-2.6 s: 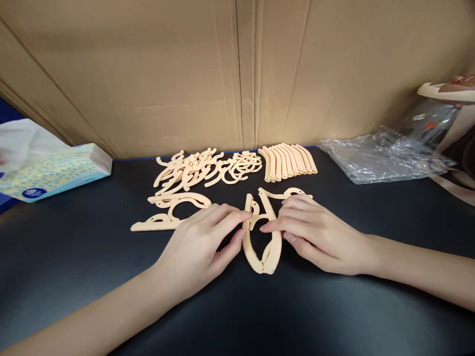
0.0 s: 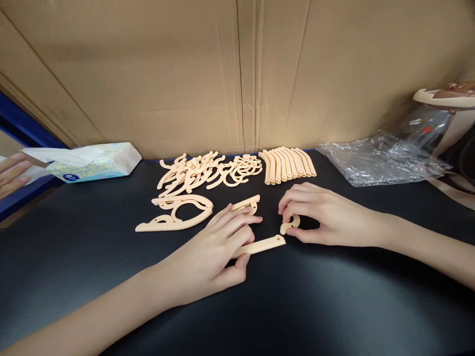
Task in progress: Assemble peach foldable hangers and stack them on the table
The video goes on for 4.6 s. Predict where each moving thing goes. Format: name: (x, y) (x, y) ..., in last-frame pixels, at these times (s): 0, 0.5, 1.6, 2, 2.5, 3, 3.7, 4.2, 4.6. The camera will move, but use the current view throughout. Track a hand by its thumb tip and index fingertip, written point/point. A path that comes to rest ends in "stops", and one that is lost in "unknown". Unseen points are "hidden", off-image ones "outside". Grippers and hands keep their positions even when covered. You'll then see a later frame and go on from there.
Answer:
peach wavy hanger extension piece: (292, 222) (289, 212) (286, 222) (285, 225) (282, 229) (282, 231) (289, 239) (289, 228) (290, 237)
left hand: (243, 252)/(251, 254) (253, 253)/(249, 256) (253, 245)/(251, 245) (252, 248)/(249, 248) (251, 245)/(247, 248) (250, 247)/(247, 251) (251, 245)/(244, 232) (250, 246)/(251, 221) (252, 248)/(251, 214)
right hand: (289, 230)/(292, 229) (286, 218)/(285, 221) (278, 230)/(288, 234) (279, 230)/(290, 235) (278, 233)/(290, 234) (279, 237)/(290, 236) (293, 233)/(292, 244) (294, 227)/(294, 242) (291, 220)/(288, 231)

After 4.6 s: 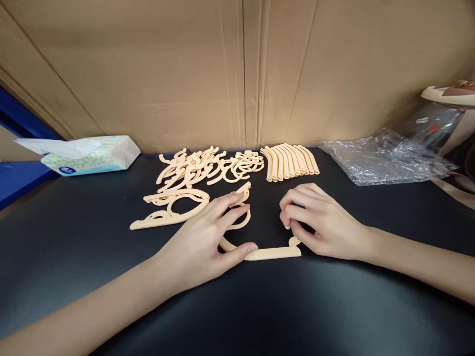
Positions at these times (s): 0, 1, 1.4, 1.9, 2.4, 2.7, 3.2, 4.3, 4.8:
peach foldable hanger: (245, 235) (251, 241) (249, 235) (253, 228) (254, 227) (254, 228) (270, 229) (259, 229) (266, 233)
peach wavy hanger extension piece: (292, 235) (271, 249) (264, 248) (267, 224) (265, 223) (264, 224) (279, 223) hidden hidden
left hand: (253, 245)/(252, 211) (264, 286)/(256, 205) (262, 276)/(256, 206) (248, 241)/(259, 207) (240, 233)/(261, 209) (226, 219)/(258, 206) (249, 236)/(253, 202) (261, 269)/(252, 197) (261, 270)/(261, 202)
right hand: (293, 218)/(290, 229) (288, 275)/(278, 262) (290, 250)/(277, 258) (280, 229)/(268, 219) (279, 226)/(271, 215) (282, 220)/(273, 207) (284, 213)/(275, 212) (276, 252)/(263, 211) (281, 257)/(271, 213)

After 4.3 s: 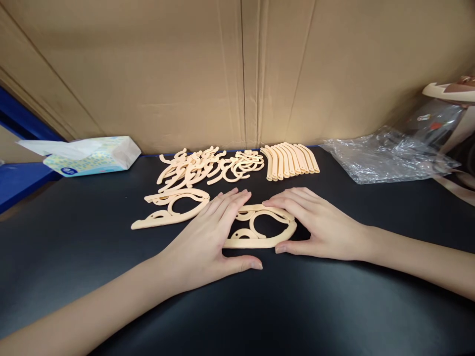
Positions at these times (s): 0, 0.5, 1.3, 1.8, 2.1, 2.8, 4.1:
peach foldable hanger: (260, 227) (266, 232) (263, 226) (263, 227) (262, 228) (259, 229) (176, 205)
left hand: (262, 267)/(252, 196) (262, 268)/(261, 201) (249, 241)/(260, 202) (251, 244)/(260, 201) (255, 246)/(261, 202) (256, 248)/(263, 200) (173, 216)/(186, 185)
right hand: (276, 251)/(263, 210) (281, 255)/(271, 212) (280, 222)/(299, 225) (279, 221)/(299, 226) (280, 226)/(295, 229) (280, 230)/(285, 233) (279, 208)/(278, 225)

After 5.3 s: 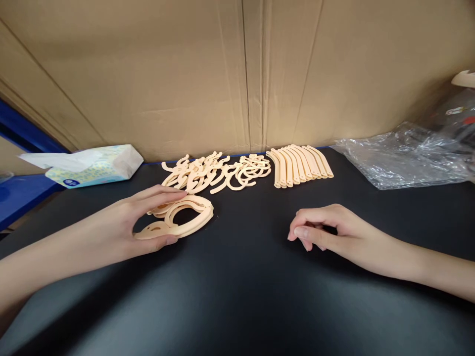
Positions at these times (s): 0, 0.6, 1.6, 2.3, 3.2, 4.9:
left hand: (177, 234)/(190, 197) (174, 235)/(187, 197) (150, 237)/(157, 182) (142, 236)/(154, 192) (140, 236)/(157, 193) (135, 228)/(152, 187)

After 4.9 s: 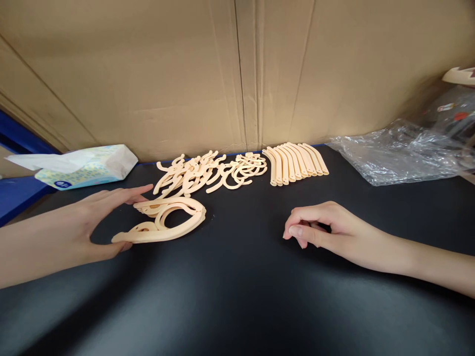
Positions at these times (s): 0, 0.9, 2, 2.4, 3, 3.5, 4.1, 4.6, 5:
left hand: (128, 229)/(146, 187) (127, 235)/(148, 193) (124, 235)/(149, 195) (124, 235)/(149, 195) (124, 234)/(151, 191) (132, 252)/(150, 190) (162, 215)/(174, 180) (169, 218)/(189, 180) (163, 222)/(185, 181)
right hand: (286, 230)/(288, 246) (287, 230)/(288, 245) (286, 231)/(289, 245) (287, 231)/(289, 245) (287, 231)/(290, 246) (287, 231)/(290, 245) (288, 232)/(291, 246) (291, 214)/(288, 230) (326, 152)/(319, 154)

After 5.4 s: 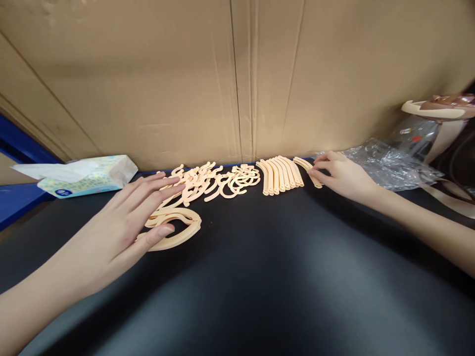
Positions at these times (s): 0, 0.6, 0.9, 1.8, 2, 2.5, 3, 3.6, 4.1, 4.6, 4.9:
pair of peach curved hanger arms: (310, 170) (312, 167) (316, 161) (260, 237) (261, 232) (263, 223) (262, 222) (264, 222) (263, 222) (262, 226) (260, 236)
peach hanger hook: (215, 195) (215, 195) (215, 195) (215, 195) (215, 195) (215, 195) (215, 195) (215, 195) (215, 195) (221, 199) (225, 201)
left hand: (169, 222)/(188, 188) (171, 223)/(189, 192) (169, 220)/(187, 189) (174, 192)/(168, 199) (183, 191)/(171, 197) (188, 194)/(171, 203) (188, 191)/(174, 198) (190, 198)/(173, 207) (211, 200)/(210, 197) (231, 197)/(229, 198) (229, 196)/(227, 200)
right hand: (311, 172)/(310, 177) (318, 170)/(317, 166) (323, 165)/(323, 159) (277, 236)/(283, 245) (277, 232)/(283, 240) (277, 223)/(283, 230) (274, 223)/(277, 227) (275, 222)/(280, 227) (278, 224)/(281, 231) (281, 227)/(282, 236) (281, 235)/(279, 243)

